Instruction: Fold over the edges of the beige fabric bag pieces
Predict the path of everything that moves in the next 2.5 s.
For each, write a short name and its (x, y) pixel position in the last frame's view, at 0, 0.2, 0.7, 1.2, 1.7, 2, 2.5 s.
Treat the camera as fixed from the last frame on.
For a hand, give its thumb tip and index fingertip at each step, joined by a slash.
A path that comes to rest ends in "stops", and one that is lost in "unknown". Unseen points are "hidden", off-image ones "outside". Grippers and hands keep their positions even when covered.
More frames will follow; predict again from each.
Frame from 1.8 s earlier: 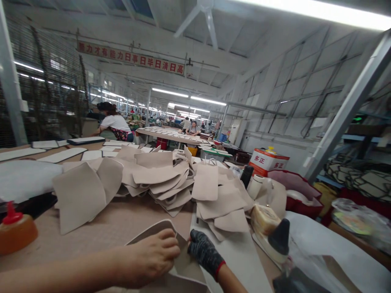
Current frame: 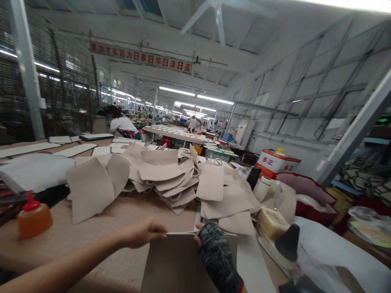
beige fabric bag piece: (180, 265) (183, 264) (188, 260) (186, 261) (184, 260) (183, 256) (187, 258)
right hand: (199, 236)/(195, 233) (199, 236)/(195, 232) (199, 233)/(194, 228) (214, 228)/(212, 227) (210, 226)/(207, 228) (219, 229)/(220, 215) (222, 226)/(222, 223)

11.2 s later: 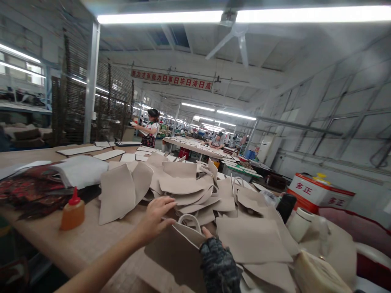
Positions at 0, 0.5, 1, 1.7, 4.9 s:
beige fabric bag piece: (177, 254) (186, 257) (190, 261) (185, 267) hidden
left hand: (173, 220)/(178, 207) (171, 235)/(177, 234) (177, 242)/(176, 244) (183, 240)/(176, 253) unknown

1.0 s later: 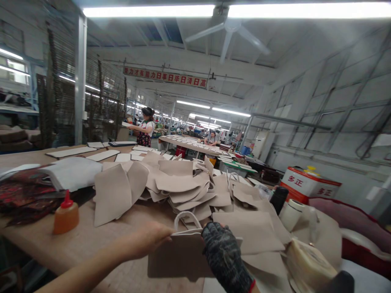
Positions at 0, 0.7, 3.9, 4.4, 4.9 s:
beige fabric bag piece: (249, 231) (249, 231) (249, 231) (224, 242) (196, 254)
left hand: (173, 239)/(172, 241) (179, 236)/(172, 250) unknown
right hand: (209, 239)/(205, 237) (220, 240)/(214, 231) unknown

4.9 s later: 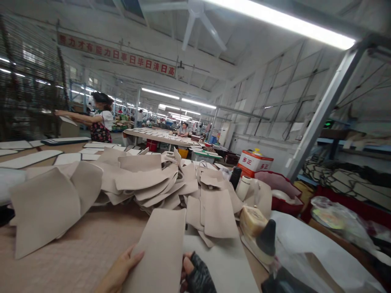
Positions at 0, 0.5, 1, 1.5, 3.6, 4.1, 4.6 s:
beige fabric bag piece: (160, 251) (150, 256) (145, 256) (143, 254) (155, 255) (162, 260) (163, 250)
left hand: (150, 249)/(152, 248) (133, 254)/(129, 244) (157, 251)/(149, 267) (155, 255)/(147, 270) (139, 237)/(145, 222) (136, 236)/(143, 233) (144, 237)/(150, 238)
right hand: (176, 263)/(173, 264) (160, 274)/(160, 276) (149, 260)/(154, 267) (159, 260)/(162, 259) (179, 244)/(173, 234) (184, 231)/(178, 228) (182, 228)/(180, 231)

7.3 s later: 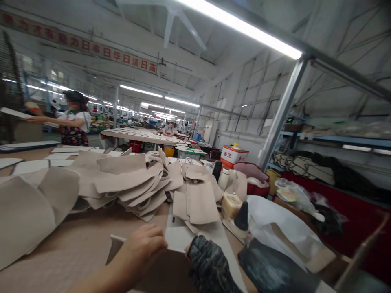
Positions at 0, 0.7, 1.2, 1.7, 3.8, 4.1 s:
beige fabric bag piece: (202, 202) (202, 202) (201, 197) (164, 232) (140, 252) (147, 250)
left hand: (164, 243)/(163, 252) (171, 227)/(172, 231) unknown

